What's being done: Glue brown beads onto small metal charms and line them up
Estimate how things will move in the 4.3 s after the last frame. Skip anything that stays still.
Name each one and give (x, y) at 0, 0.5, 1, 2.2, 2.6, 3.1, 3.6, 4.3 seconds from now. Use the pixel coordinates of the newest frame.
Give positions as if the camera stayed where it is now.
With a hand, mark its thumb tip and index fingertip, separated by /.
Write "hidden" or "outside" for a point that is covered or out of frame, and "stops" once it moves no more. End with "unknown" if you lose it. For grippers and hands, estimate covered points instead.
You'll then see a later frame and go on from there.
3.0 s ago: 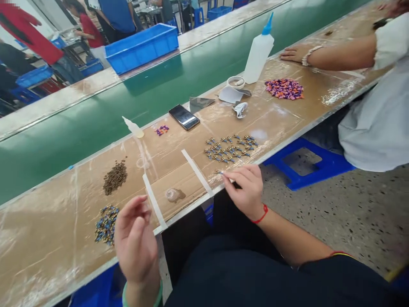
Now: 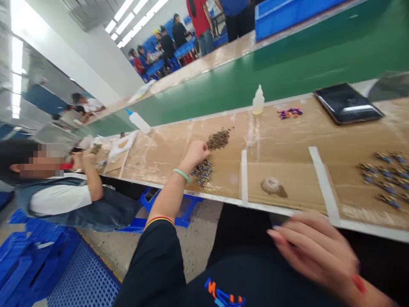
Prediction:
blue and gold metal charm: hidden hidden (207, 186) (243, 178) stops
small brown bead: hidden (189, 163) (193, 170) (212, 184) (221, 188) (225, 191) hidden hidden
left hand: (213, 151)/(211, 152) (192, 162)/(191, 163) (192, 170)/(190, 171) (213, 184)/(212, 187) (220, 187)/(220, 191) (225, 188)/(224, 194) (234, 186)/(236, 196) (243, 188)/(242, 191)
right hand: (274, 233)/(283, 239) (206, 187)/(206, 189) (209, 192)/(211, 189) (248, 179)/(248, 184) (220, 190)/(221, 186) (225, 187)/(225, 191) (240, 188)/(232, 190) (248, 190)/(239, 189)

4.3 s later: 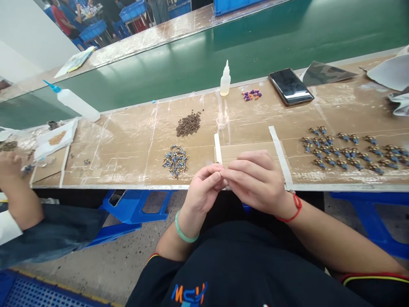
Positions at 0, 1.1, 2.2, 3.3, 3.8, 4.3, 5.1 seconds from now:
small brown bead: hidden hidden hidden (212, 174) (199, 171) (199, 170) (212, 180)
thin wooden toothpick: hidden hidden hidden (230, 118) (220, 118) (232, 111) (251, 155)
left hand: (224, 175)/(221, 176) (238, 203)/(226, 198) (236, 194)/(226, 193) (211, 178)/(212, 177) (195, 172)/(200, 174) (195, 173)/(199, 174) (210, 180)/(211, 179)
right hand: (227, 175)/(219, 176) (233, 195)/(231, 197) (235, 185)/(239, 196) (234, 114)/(235, 114) (217, 115)/(220, 117) (231, 101)/(236, 114) (250, 151)/(252, 156)

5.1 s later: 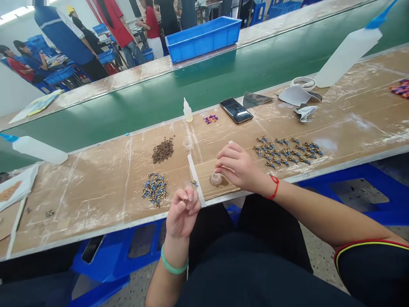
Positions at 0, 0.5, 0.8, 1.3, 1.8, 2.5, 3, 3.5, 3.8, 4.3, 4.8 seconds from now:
small brown bead: (186, 202) (184, 199) (188, 205) (198, 196) (216, 205) (216, 202) (213, 210) (189, 205) (176, 201) (147, 208) (142, 221)
thin wooden toothpick: (216, 171) (215, 172) (218, 174) (228, 161) (239, 202) (242, 207) (248, 220) (196, 132) (188, 139) hidden hidden
left hand: (184, 203)/(186, 201) (181, 203)/(184, 200) (185, 207)/(187, 203) (198, 203)/(195, 197) (218, 211)/(211, 203) (218, 210)/(212, 202) (216, 220)/(211, 211) (188, 210)/(193, 208) (174, 204)/(179, 203) (144, 212)/(151, 207) (134, 230)/(145, 220)
right hand: (214, 168)/(217, 171) (216, 165)/(217, 171) (218, 167)/(220, 173) (236, 156)/(232, 167) (260, 184)/(249, 196) (254, 199)/(242, 206) (280, 211)/(248, 217) (195, 126)/(202, 136) (184, 135)/(189, 135) (193, 182)/(198, 181) (181, 187)/(184, 179)

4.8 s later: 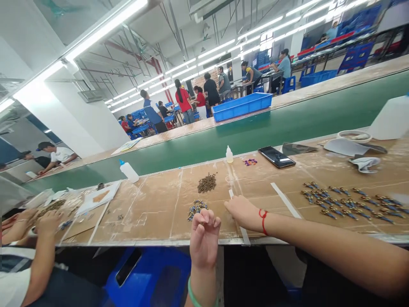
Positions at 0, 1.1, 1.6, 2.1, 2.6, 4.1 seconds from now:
blue and gold metal charm: hidden (328, 240) (325, 239) (314, 234) (313, 228) (296, 222)
small brown bead: (202, 224) (298, 232) (304, 234) (304, 235) (303, 230) hidden
left hand: (199, 227)/(203, 227) (311, 241)/(293, 236) (313, 243)/(299, 236) (303, 239)/(306, 237) (294, 234)/(308, 228) (291, 236)/(292, 233)
right hand: (223, 219)/(226, 211) (339, 242)/(330, 244) (333, 238)/(327, 244) (330, 238)/(325, 244) (332, 236)/(334, 242) (329, 232)/(318, 235)

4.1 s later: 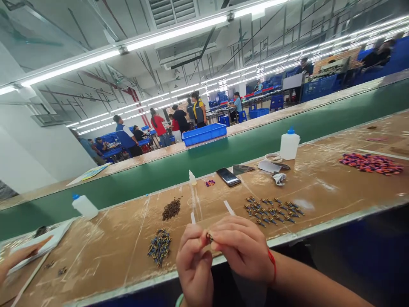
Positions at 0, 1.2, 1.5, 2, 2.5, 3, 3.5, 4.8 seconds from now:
left hand: (210, 250)/(211, 247) (214, 242)/(217, 247) (213, 242)/(216, 249) (211, 244)/(214, 247) (213, 246)/(215, 248) stops
right hand: (221, 241)/(214, 245) (223, 233)/(217, 238) (221, 235)/(214, 237) (220, 234)/(212, 239) (220, 235)/(214, 239) (221, 239)/(216, 242) (217, 241)/(213, 242) (220, 237)/(215, 240)

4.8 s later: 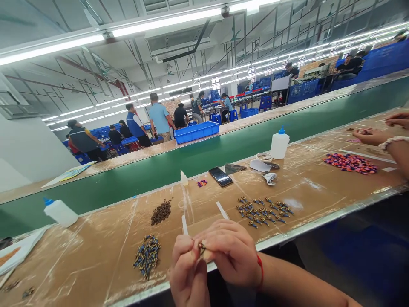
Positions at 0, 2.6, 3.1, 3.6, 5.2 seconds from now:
blue and gold metal charm: (202, 247) hidden (194, 264) (189, 273) hidden
left hand: (200, 264)/(198, 260) (195, 275)/(207, 273) (193, 281)/(198, 278) (188, 289)/(194, 286) unknown

